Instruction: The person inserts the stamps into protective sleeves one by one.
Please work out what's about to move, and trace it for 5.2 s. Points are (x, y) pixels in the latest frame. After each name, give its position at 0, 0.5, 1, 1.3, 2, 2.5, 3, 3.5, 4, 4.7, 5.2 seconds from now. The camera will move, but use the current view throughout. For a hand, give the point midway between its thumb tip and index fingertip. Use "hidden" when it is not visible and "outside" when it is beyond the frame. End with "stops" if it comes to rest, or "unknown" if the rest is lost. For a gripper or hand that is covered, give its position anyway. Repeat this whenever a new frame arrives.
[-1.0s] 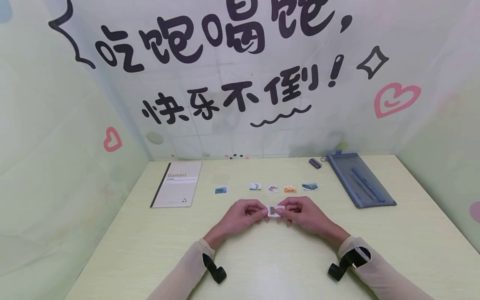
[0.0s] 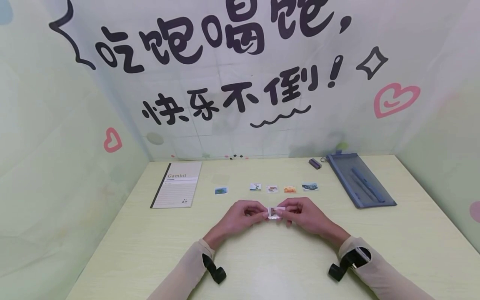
reddish-brown stamp in clear sleeve: (276, 213) (276, 214) (276, 213) (275, 213) (262, 203) (241, 188) (237, 185) (237, 187) (236, 187) hidden hidden
left hand: (270, 217) (270, 218) (270, 219) (269, 218) (254, 206) (225, 191) (223, 191) stops
right hand: (278, 214) (277, 214) (277, 214) (279, 209) (261, 202) (240, 186) (236, 184) (234, 187) (234, 186) (229, 179) (229, 179)

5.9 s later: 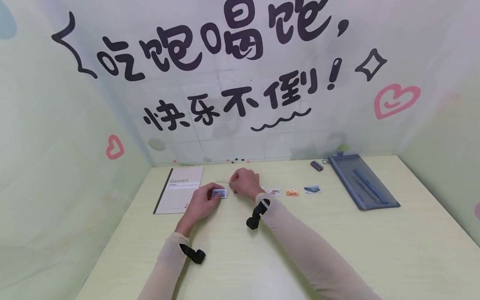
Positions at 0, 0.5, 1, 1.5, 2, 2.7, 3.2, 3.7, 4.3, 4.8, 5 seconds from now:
blue-green stamp: (219, 193) (220, 193) (233, 195) (257, 209) (266, 215) (266, 211) stops
clear plastic sleeve: (224, 182) (229, 180) (244, 181) (267, 194) (280, 206) (279, 214) (285, 213) stops
left hand: (223, 193) (223, 193) (236, 195) (262, 210) (270, 216) stops
right hand: (231, 184) (235, 179) (251, 179) (275, 192) (290, 205) (287, 213) stops

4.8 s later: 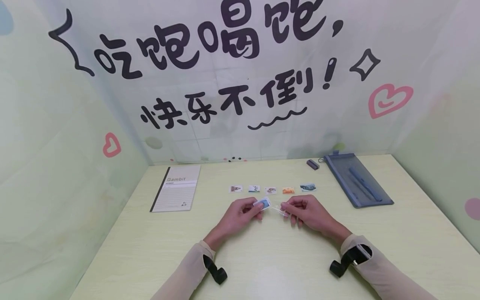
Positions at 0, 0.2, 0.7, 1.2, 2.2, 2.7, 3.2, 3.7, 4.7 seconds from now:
blue-green stamp: (262, 204) (262, 205) (263, 205) (263, 206) (263, 206) (265, 208) (266, 210) (268, 214) (272, 211)
left hand: (264, 211) (264, 211) (265, 212) (265, 213) (265, 213) (265, 216) (266, 218) (267, 220) (267, 217)

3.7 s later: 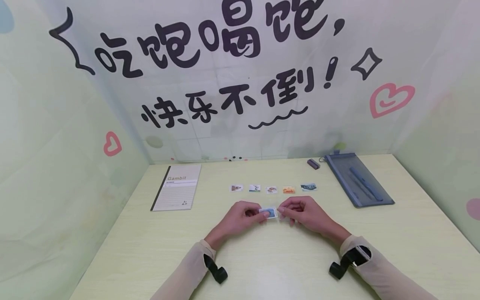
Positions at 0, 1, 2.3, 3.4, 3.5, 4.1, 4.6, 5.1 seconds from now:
blue-green stamp: (269, 213) (273, 211) (275, 214) (273, 214) (272, 214) (267, 206) (239, 190) (223, 183)
clear plastic sleeve: (275, 212) (274, 212) (275, 216) (273, 215) (273, 215) (268, 206) (242, 192) (225, 184)
left hand: (268, 220) (267, 216) (269, 219) (269, 218) (267, 218) (263, 210) (236, 194) (220, 186)
right hand: (281, 212) (281, 211) (280, 216) (279, 216) (279, 216) (273, 208) (250, 188) (232, 186)

